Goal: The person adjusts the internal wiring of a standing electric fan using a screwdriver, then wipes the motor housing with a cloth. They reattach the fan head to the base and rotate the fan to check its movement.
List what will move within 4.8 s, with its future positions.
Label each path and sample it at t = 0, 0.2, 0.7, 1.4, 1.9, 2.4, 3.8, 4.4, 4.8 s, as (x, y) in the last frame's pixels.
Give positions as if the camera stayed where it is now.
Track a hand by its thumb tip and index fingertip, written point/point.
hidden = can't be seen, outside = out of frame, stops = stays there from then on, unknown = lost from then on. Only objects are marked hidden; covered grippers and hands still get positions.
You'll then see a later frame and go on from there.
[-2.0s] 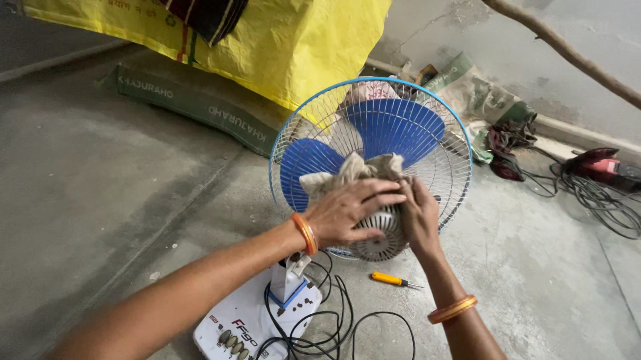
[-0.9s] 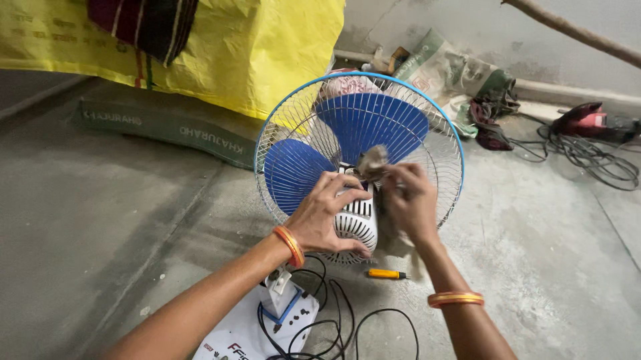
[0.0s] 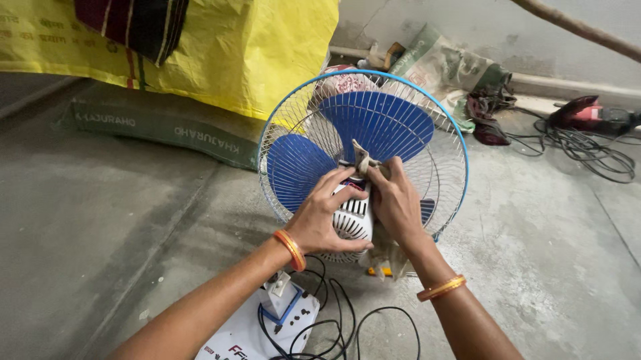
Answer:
fan head with blue blades and wire cage: (363, 166) (356, 167) (361, 172) (381, 166) (388, 167) (381, 166) (385, 168) stops
beige cleaning cloth: (381, 215) (372, 203) (373, 268) (383, 260) (381, 263) (378, 275) (379, 263) (378, 246) (384, 265)
right hand: (377, 184)/(369, 165) (372, 187)/(366, 167) (384, 224)/(387, 216) (387, 190)/(390, 184) (394, 202)/(396, 197) (388, 220)/(386, 222) (386, 185)/(389, 178) (380, 204)/(378, 196) (386, 188)/(388, 183)

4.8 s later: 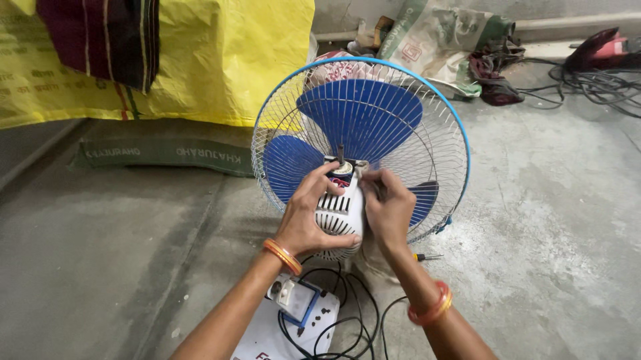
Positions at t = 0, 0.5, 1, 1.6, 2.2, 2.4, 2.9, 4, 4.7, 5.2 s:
fan head with blue blades and wire cage: (357, 160) (357, 156) (356, 160) (345, 159) (346, 159) (341, 157) (342, 158) (345, 160) (334, 159) (336, 159)
beige cleaning cloth: (373, 260) (378, 259) (379, 252) (368, 243) (373, 250) (361, 259) (363, 250) (373, 244) (371, 231) (355, 255)
left hand: (355, 237)/(336, 195) (353, 236)/(338, 194) (354, 238)/(337, 195) (352, 232)/(331, 192) (355, 230)/(332, 188) (351, 229)/(330, 175) (351, 231)/(331, 178) (355, 230)/(338, 185) (349, 225)/(351, 190) (336, 216)/(337, 204)
right hand: (364, 178)/(365, 172) (369, 188)/(366, 174) (382, 185)/(380, 176) (362, 181)/(356, 158) (369, 194)/(363, 170) (367, 225)/(358, 200) (366, 210)/(356, 181) (394, 222)/(382, 198) (368, 166)/(355, 165) (332, 182)/(340, 175)

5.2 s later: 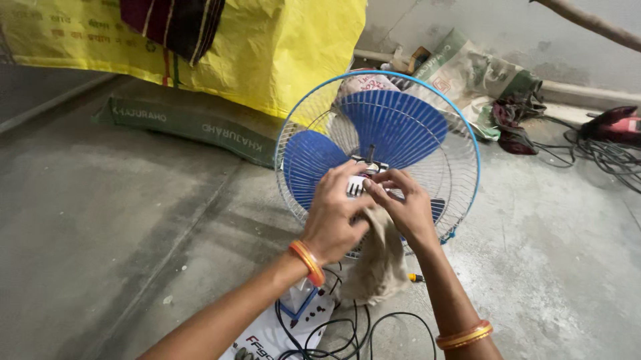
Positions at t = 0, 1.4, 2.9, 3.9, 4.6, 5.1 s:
fan head with blue blades and wire cage: (376, 165) (358, 168) (360, 169) (357, 170) stops
beige cleaning cloth: (379, 258) (277, 208) (318, 221) (308, 231) (310, 234) (303, 239)
left hand: (367, 218)/(370, 206) (329, 182)/(345, 167) (343, 188)/(340, 173) (341, 181)/(341, 169) (351, 187)/(349, 181) (343, 191)/(343, 182)
right hand: (367, 186)/(373, 181) (379, 197)/(376, 193) (385, 202)/(380, 199) (381, 201)/(378, 199) (377, 206)/(374, 200) (378, 208)/(376, 199)

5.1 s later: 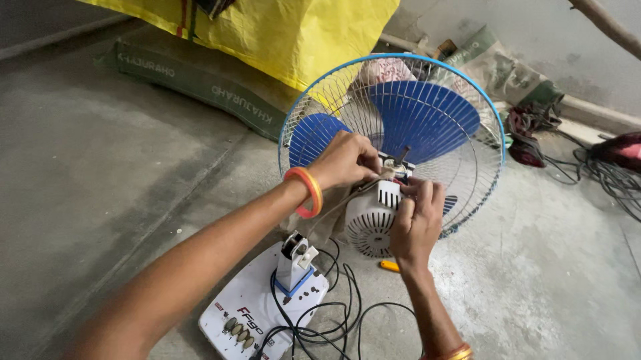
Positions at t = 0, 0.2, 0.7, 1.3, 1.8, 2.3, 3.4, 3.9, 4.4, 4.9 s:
beige cleaning cloth: (325, 218) (333, 227) (323, 234) (315, 204) (322, 214) (340, 233) (381, 186) (307, 142) (282, 175) (340, 215)
left hand: (373, 177)/(375, 168) (372, 163)/(370, 162) (320, 199)/(321, 198) (397, 199)/(399, 194) (391, 196)/(399, 186) (386, 193)/(404, 179) (392, 197)/(388, 185) (291, 54)/(287, 60) (388, 172)/(388, 159) (389, 172)/(385, 172)
right hand: (410, 199)/(408, 190) (412, 197)/(407, 191) (417, 195)/(413, 189) (413, 190)/(410, 186) (422, 191)/(414, 175) (421, 191)/(411, 177) (421, 183)/(411, 171) (420, 183)/(408, 175) (415, 191)/(405, 170) (418, 192)/(407, 175)

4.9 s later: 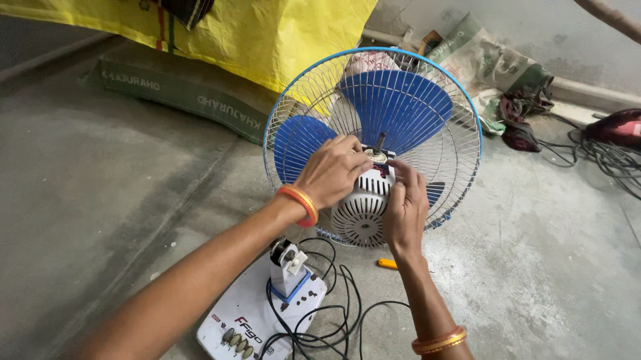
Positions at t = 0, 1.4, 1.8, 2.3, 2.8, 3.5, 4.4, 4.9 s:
fan head with blue blades and wire cage: (373, 149) (378, 150) (373, 150) (377, 153) (379, 153) (359, 147) (355, 153) (317, 138)
beige cleaning cloth: (325, 212) (302, 210) (295, 211) (286, 212) (225, 257) stops
left hand: (371, 165)/(368, 166) (377, 175)/(368, 157) (375, 175)/(364, 159) (373, 178)/(365, 164) (291, 125)/(269, 92) (353, 133)/(314, 66) (333, 135)/(303, 70) (326, 130)/(316, 42)
right hand: (401, 183)/(390, 167) (399, 190)/(398, 165) (412, 181)/(404, 173) (381, 192)/(400, 166) (378, 191)/(394, 164) (399, 185)/(396, 160) (385, 216)/(434, 195) (350, 215)/(383, 200)

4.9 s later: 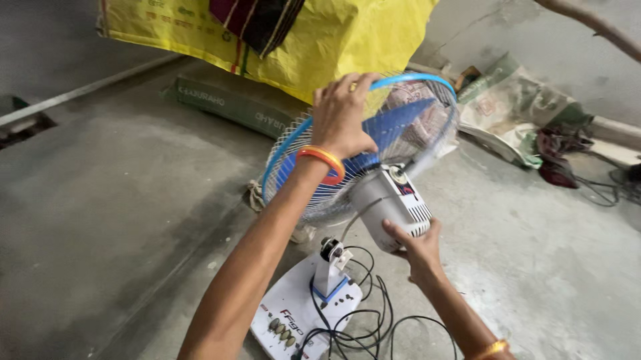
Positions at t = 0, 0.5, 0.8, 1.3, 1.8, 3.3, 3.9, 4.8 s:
fan head with blue blades and wire cage: (366, 155) (304, 154) (292, 154) (290, 152) (291, 156) (354, 200) (331, 208) (323, 208)
white fan base with black cord: (306, 305) (306, 305) (306, 305) (306, 313) (369, 282) (400, 270) stops
left hand: (376, 148)/(377, 78) (313, 142)/(295, 73) (298, 130)/(273, 66) (301, 125)/(273, 59) (313, 125)/(280, 61) (345, 199)/(315, 143) (287, 198)/(297, 169) (260, 185)/(262, 192)
right hand: (388, 225)/(418, 216) (346, 208)/(369, 194) (375, 227)/(376, 208) (328, 279)/(333, 256) (392, 243)/(387, 223) (416, 159)/(398, 165) (438, 175)/(437, 198) (400, 155)/(413, 159)

